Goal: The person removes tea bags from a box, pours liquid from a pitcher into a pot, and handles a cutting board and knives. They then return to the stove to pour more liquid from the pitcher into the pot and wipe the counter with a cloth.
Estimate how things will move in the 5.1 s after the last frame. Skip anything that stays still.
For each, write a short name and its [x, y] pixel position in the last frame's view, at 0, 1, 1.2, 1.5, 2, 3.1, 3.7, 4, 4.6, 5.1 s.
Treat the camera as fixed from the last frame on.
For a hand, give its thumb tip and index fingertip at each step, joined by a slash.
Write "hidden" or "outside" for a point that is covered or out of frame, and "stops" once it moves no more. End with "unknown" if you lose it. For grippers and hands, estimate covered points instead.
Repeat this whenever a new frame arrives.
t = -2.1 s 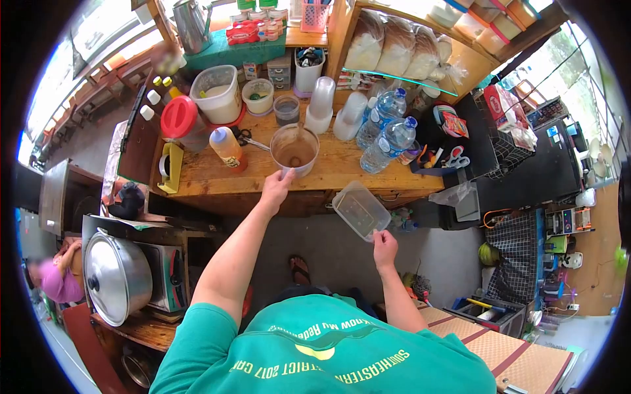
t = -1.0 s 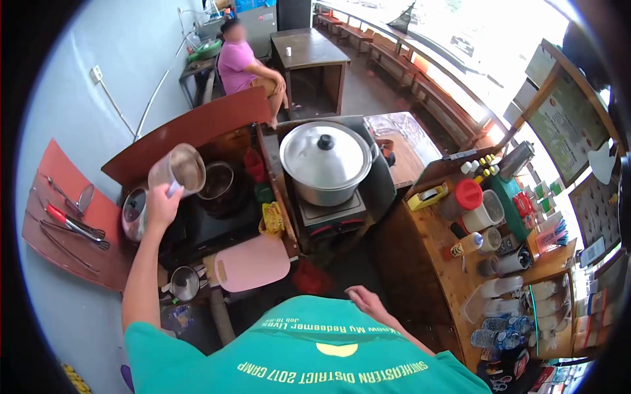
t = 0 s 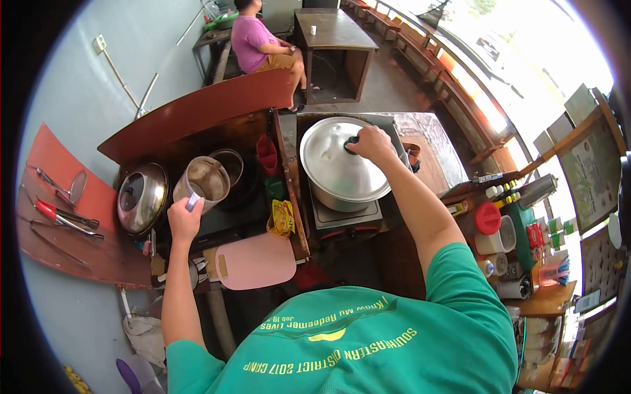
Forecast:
clear plastic pitcher: [202, 184] [351, 145] [357, 149] [361, 158] [370, 163] [195, 185] [188, 200] [188, 200] [187, 199] [186, 195]
large aluminum pot lid with black knob: [346, 159] [445, 148] [448, 155] [444, 157] [438, 155] [364, 156] [356, 157] [359, 157] [370, 161] [377, 167]
left hand: [200, 199]/[192, 208] [360, 169]/[351, 164] [362, 171]/[353, 166] [371, 175]/[360, 172] [356, 154]/[352, 167] [170, 195]/[176, 208] [166, 197]/[171, 209] [168, 193]/[173, 206] [168, 187]/[172, 199] [171, 179]/[173, 193]
right hand: [349, 147]/[361, 141] [468, 132]/[473, 137] [471, 140]/[475, 143] [467, 143]/[471, 145] [458, 141]/[464, 142] [367, 140]/[382, 140] [360, 142]/[374, 142] [363, 141]/[378, 143] [375, 147]/[388, 145] [384, 153]/[397, 153]

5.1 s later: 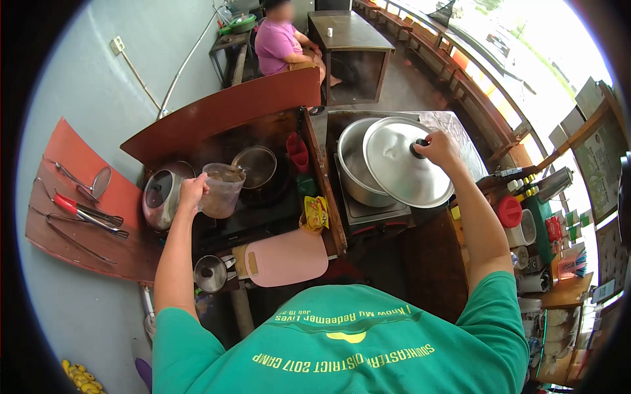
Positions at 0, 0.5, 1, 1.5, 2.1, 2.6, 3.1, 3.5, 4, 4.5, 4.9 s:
clear plastic pitcher: [221, 190] [220, 186] [223, 182] [226, 180] [231, 178] [227, 164] [240, 140] [379, 144] [386, 163] [388, 144] [288, 141]
large aluminum pot lid with black knob: [408, 162] [420, 166] [428, 170] [431, 173] [431, 178] [438, 181] [453, 175] [468, 163] [488, 165] [480, 166] [450, 158]
left hand: [205, 174]/[206, 187] [208, 166]/[207, 178] [216, 159]/[210, 170] [225, 157]/[215, 161] [235, 159]/[223, 157] [242, 166]/[231, 165] [256, 152]/[246, 152] [380, 155]/[368, 152] [395, 177]/[386, 172] [365, 136]/[366, 146] [258, 138]/[260, 149]
right hand: [418, 147]/[428, 147] [430, 153]/[441, 155] [440, 158]/[449, 159] [445, 161]/[453, 162] [444, 166]/[453, 167] [450, 170]/[458, 170] [464, 163]/[471, 163] [483, 150]/[488, 149] [502, 153]/[507, 151] [494, 152]/[499, 151] [465, 142]/[472, 143]

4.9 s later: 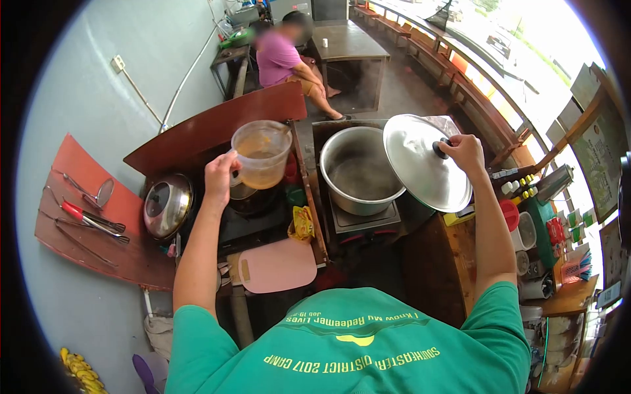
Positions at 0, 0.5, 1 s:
clear plastic pitcher: [261, 155] [209, 192] [209, 192]
large aluminum pot lid with black knob: [427, 163] [402, 170] [398, 179]
left hand: [234, 153]/[236, 164] [201, 179]/[197, 186] [205, 179]/[199, 184]
right hand: [442, 145]/[451, 145] [412, 153]/[426, 151] [409, 162]/[424, 160]

